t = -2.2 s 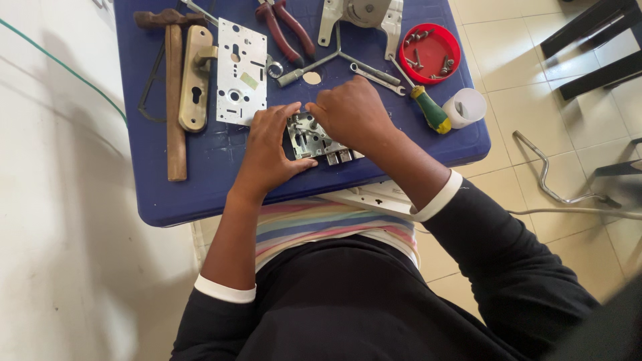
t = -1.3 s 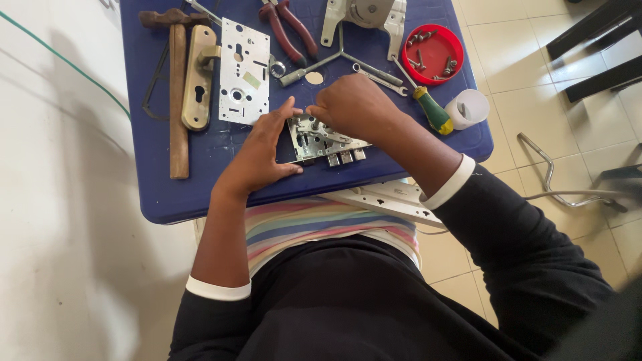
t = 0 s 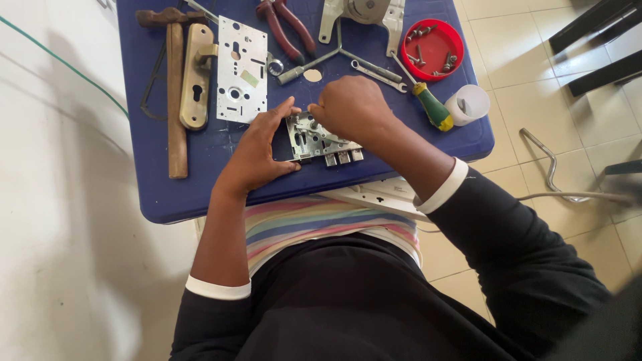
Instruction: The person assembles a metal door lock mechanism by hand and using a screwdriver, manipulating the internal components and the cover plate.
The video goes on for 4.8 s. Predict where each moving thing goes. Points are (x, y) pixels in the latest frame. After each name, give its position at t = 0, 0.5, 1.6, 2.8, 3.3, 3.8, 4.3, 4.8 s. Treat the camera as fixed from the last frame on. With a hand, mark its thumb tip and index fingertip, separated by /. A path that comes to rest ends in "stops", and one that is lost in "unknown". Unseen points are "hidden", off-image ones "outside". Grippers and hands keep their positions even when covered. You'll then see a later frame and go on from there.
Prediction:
square metal spindle rod: (313, 122) (314, 125) (312, 122) (382, 75) (376, 83) (381, 86) (391, 86) (391, 86)
left hand: (297, 171)/(291, 98) (297, 172)/(295, 101) (298, 173)/(304, 118) (301, 175)/(312, 125) (302, 171)/(312, 122) (304, 174)/(314, 127) (244, 111)/(223, 99) (222, 107)/(209, 91)
right hand: (313, 111)/(334, 120) (311, 119)/(326, 116) (308, 112)/(335, 117) (391, 77)/(399, 99) (379, 100)/(393, 102) (393, 102)/(400, 94) (399, 98)/(402, 98) (397, 101)/(400, 101)

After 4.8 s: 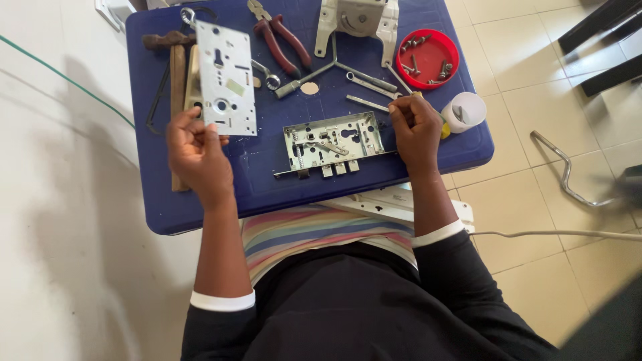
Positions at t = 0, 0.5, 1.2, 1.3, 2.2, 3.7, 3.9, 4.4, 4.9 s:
perforated metal lock cover plate: (226, 79) (314, 113) (314, 129) (314, 129) (331, 139) stops
left hand: (214, 123)/(200, 108) (255, 132)/(254, 123) (249, 129)/(244, 132) (247, 127)/(242, 130) (314, 180)/(272, 118) (307, 175)/(283, 123) (305, 178)/(285, 124) (303, 184)/(282, 123) (297, 182)/(277, 115)
right hand: (391, 108)/(395, 108) (399, 115)/(397, 104) (379, 129)/(377, 114) (380, 130)/(376, 115) (377, 158)/(382, 137) (383, 165)/(383, 135) (383, 163)/(382, 135) (386, 160)/(386, 132) (375, 159)/(384, 118)

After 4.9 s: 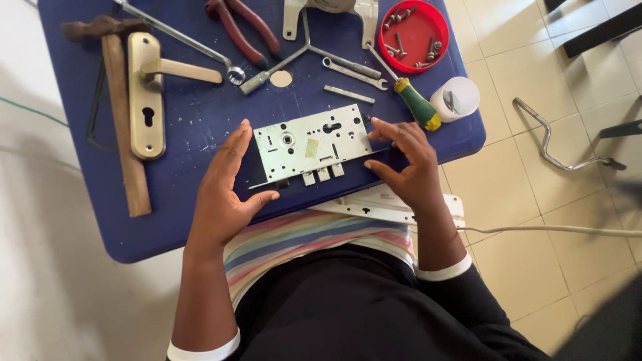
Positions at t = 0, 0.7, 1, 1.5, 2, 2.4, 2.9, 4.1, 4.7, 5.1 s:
small white plastic cup: (455, 99) (455, 99) (455, 99) (455, 99) (455, 99) (455, 99) (455, 99) (458, 95) (259, 115) (223, 128)
left hand: (280, 198)/(248, 126) (277, 191)/(251, 125) (276, 192)/(253, 126) (275, 192)/(253, 126) (277, 192)/(256, 126) (276, 193)/(256, 127) (275, 193)/(256, 131) (277, 195)/(257, 132) (269, 200)/(234, 129) (243, 173)/(186, 119)
right hand: (366, 165)/(374, 120) (363, 158)/(370, 125) (362, 158)/(367, 128) (366, 156)/(372, 130) (366, 157)/(375, 130) (363, 162)/(370, 131) (388, 144)/(401, 118) (442, 113)/(477, 70) (256, 148)/(241, 87) (227, 158)/(195, 99)

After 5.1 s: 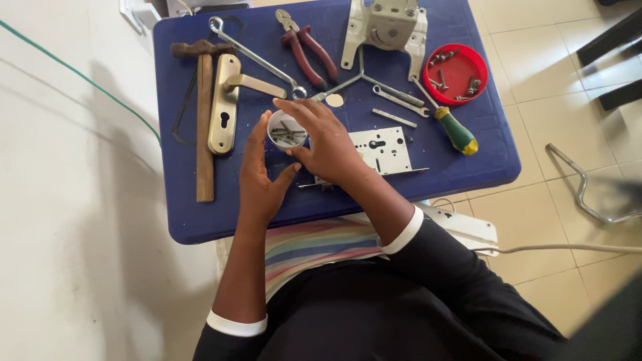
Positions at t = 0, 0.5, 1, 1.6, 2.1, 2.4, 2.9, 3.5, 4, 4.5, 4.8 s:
small white plastic cup: (287, 130) (284, 140) (288, 141) (295, 142) stops
thin metal pin: hidden hidden hidden (360, 110) (417, 171) (408, 178) (400, 184) (396, 181) (396, 178) (392, 177) (389, 180)
left hand: (301, 167)/(265, 116) (294, 156)/(257, 114) (290, 161)/(267, 114) (304, 162)/(273, 123) (361, 206)/(377, 157) (359, 196)/(377, 158) (359, 195)/(373, 161) (358, 196)/(371, 162) (357, 197)/(370, 163) (356, 197)/(368, 164) (353, 196)/(363, 163)
right hand: (289, 153)/(277, 100) (292, 159)/(278, 108) (293, 155)/(301, 150) (373, 128)/(377, 125) (424, 184)/(428, 185) (414, 192)/(418, 189) (408, 197)/(410, 195) (400, 194)/(406, 186) (390, 182)/(406, 180) (391, 187)/(399, 181) (390, 188)/(396, 183)

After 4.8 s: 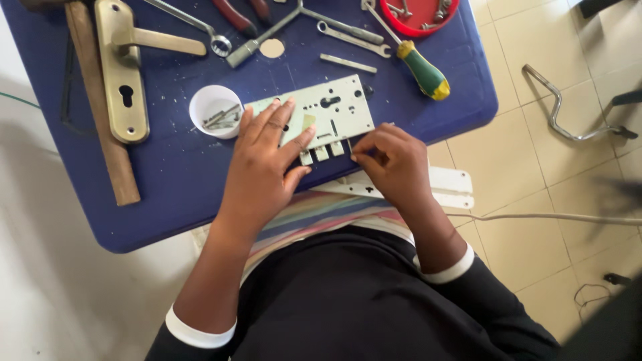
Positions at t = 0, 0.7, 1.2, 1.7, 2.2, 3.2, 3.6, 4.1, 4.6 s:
right hand: (352, 156)/(359, 150) (352, 154)/(351, 151) (354, 152)/(352, 151) (353, 153)/(355, 150) (355, 151)/(355, 151) (355, 151)/(355, 149) (355, 149)/(357, 147) (358, 146)/(364, 145) (353, 143)/(365, 141)

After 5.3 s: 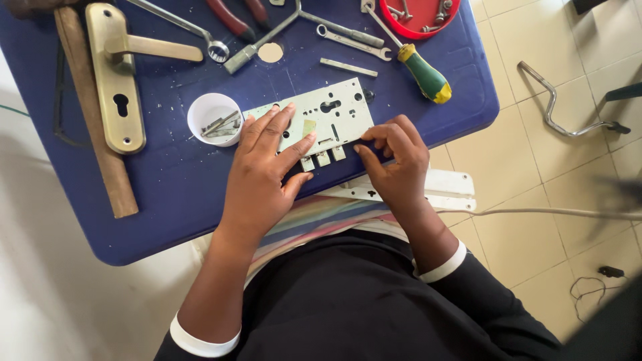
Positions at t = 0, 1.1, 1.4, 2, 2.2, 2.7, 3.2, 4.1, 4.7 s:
small white plastic cup: (216, 119) (216, 119) (219, 119) (240, 138) (276, 151) (297, 157) (277, 151) (206, 123) (206, 123)
thin metal pin: hidden hidden hidden hidden hidden hidden (291, 150) (405, 107) (327, 172)
left hand: (311, 180)/(316, 138) (258, 143)/(183, 85) (245, 135)/(186, 82) (265, 153)/(219, 104) (288, 166)/(265, 121) (311, 174)/(291, 117) (303, 172)/(251, 99) (230, 142)/(179, 97) (278, 175)/(251, 138)
right hand: (357, 145)/(368, 139) (374, 145)/(381, 144) (367, 146)/(374, 145) (358, 148)/(364, 147) (332, 164)/(336, 158) (317, 164)/(296, 164) (308, 162)/(304, 158) (421, 130)/(417, 116) (343, 188)/(337, 184)

